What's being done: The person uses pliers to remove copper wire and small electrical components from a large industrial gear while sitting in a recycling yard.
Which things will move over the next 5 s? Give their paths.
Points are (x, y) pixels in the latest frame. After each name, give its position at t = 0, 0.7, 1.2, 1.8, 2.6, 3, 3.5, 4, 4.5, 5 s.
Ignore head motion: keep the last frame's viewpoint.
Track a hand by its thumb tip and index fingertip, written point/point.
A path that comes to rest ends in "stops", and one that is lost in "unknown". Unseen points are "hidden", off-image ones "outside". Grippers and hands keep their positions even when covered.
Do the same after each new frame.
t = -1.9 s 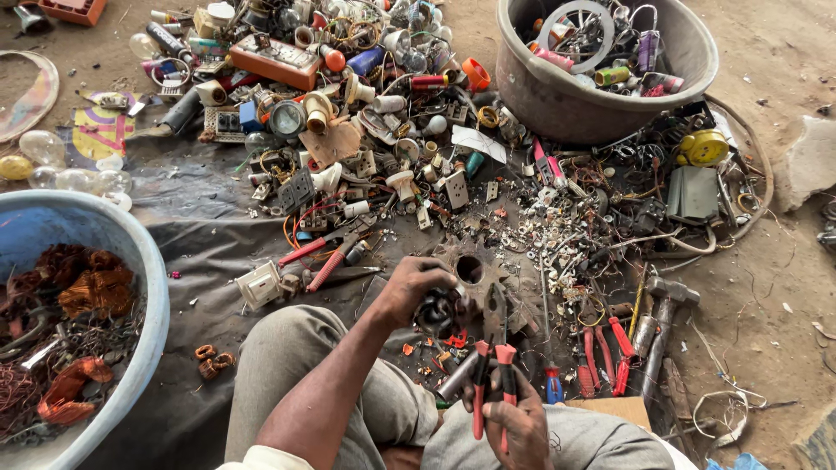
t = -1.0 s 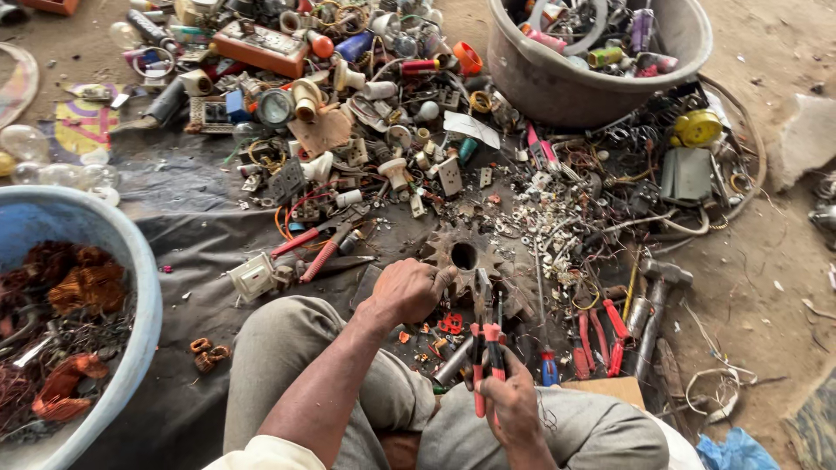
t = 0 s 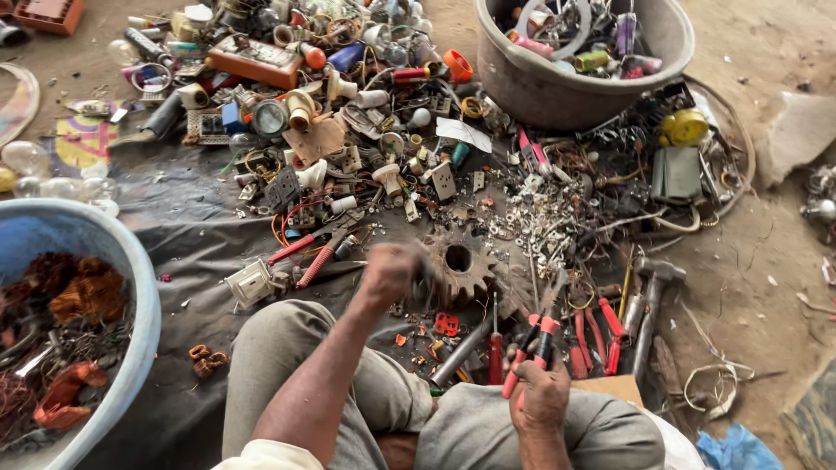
red and black handled pliers: (539, 329) (510, 328) (457, 343) (535, 338) (696, 338) (491, 337) (469, 325) (501, 320) (525, 322) (552, 314)
small dark motor part: (421, 272) (397, 289) (405, 298) (414, 316) (448, 277) (419, 279) (423, 286) (442, 306) (425, 275) (407, 261)
left hand: (427, 249)/(423, 272) (386, 246)/(384, 271) (400, 259)/(390, 280) (424, 280)/(418, 296) (459, 257)/(443, 265) (417, 245)/(422, 251) (428, 250)/(420, 276) (448, 270)/(436, 284) (422, 250)/(420, 266) (404, 234)/(402, 259)
right hand: (518, 364)/(529, 330) (499, 371)/(500, 354) (467, 382)/(467, 361) (519, 368)/(530, 326) (682, 340)/(688, 318) (487, 385)/(483, 336) (469, 359)/(470, 347) (493, 356)/(491, 350) (511, 359)/(511, 345) (528, 346)/(535, 334)

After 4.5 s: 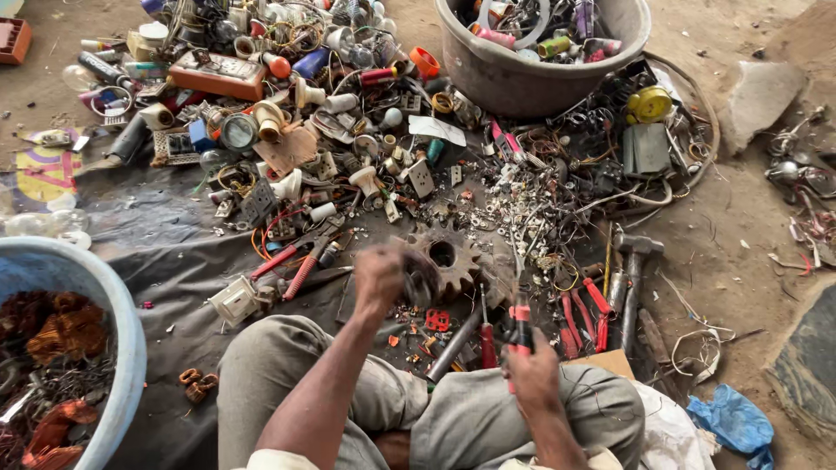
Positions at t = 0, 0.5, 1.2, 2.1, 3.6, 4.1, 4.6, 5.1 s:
red and black handled pliers: (520, 317) (546, 307) (563, 308) (508, 324) (460, 331) (479, 327) (503, 311) (508, 312)
small dark motor part: (418, 278) (400, 266) (430, 314) (401, 274) (416, 292) (428, 303) (425, 299) (410, 286)
left hand: (413, 254)/(413, 270) (394, 239)/(395, 264) (433, 279)/(424, 296) (396, 249)/(390, 271) (415, 258)/(404, 283) (430, 269)/(431, 271) (436, 274)/(425, 290) (411, 266)/(404, 285)
right hand: (509, 355)/(508, 341) (525, 340)/(531, 328) (542, 332)/(548, 318) (508, 368)/(505, 339) (476, 363)/(471, 353) (487, 361)/(485, 345) (507, 343)/(509, 324) (523, 341)/(519, 323)

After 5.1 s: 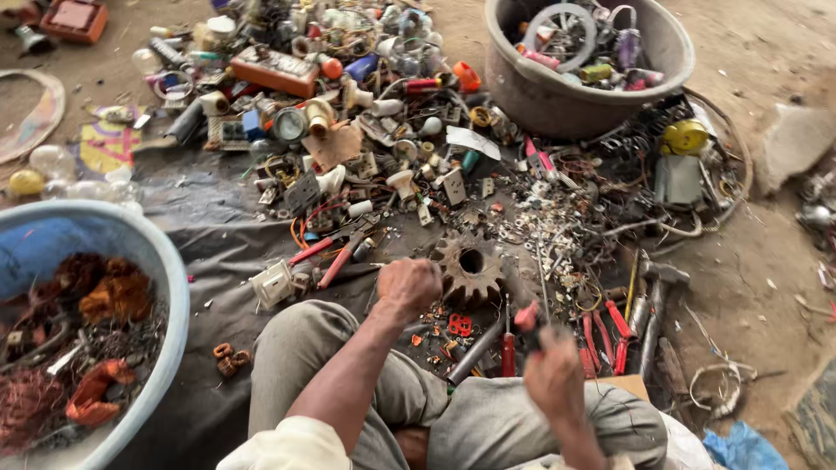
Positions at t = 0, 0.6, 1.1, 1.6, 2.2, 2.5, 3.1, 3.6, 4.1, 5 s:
red and black handled pliers: (528, 320) (533, 330) (531, 333) (531, 361) (467, 345) (464, 353) (495, 359) (527, 337) (545, 322) (469, 327)
small dark motor part: (432, 287) (415, 271) (423, 270) (413, 265) (426, 284) (424, 270) (423, 269) (443, 285) (441, 294) (423, 277)
left hand: (435, 267)/(426, 286) (406, 238)/(408, 257) (427, 245)/(423, 262) (414, 240)/(406, 252) (436, 258)/(435, 268) (426, 248)/(416, 271) (421, 242)/(415, 260) (436, 253)/(434, 271) (439, 255)/(441, 272) (416, 244)/(414, 264)
right hand: (540, 349)/(538, 331) (540, 367)/(533, 347) (540, 381)/(535, 365) (525, 420)/(514, 364) (469, 391)/(464, 370) (466, 398)/(465, 376) (493, 399)/(492, 384) (516, 370)/(513, 368) (530, 353)/(531, 344) (472, 369)/(471, 360)

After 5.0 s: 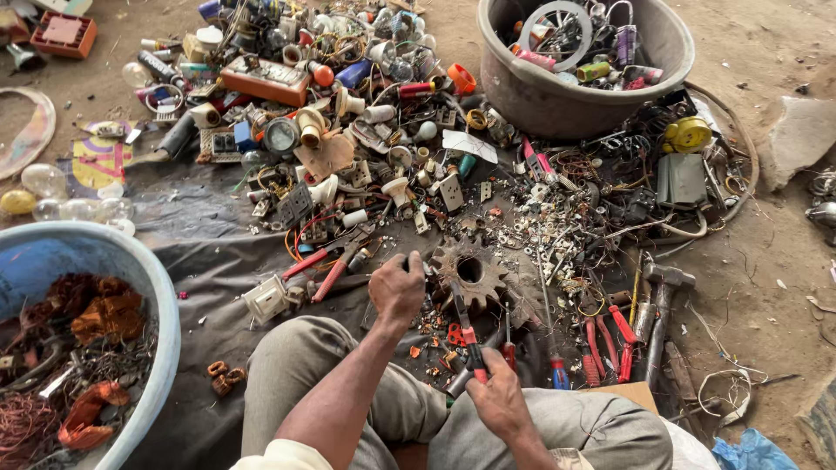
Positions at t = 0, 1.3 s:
left hand: (414, 253)/(412, 273) (434, 263)/(426, 280)

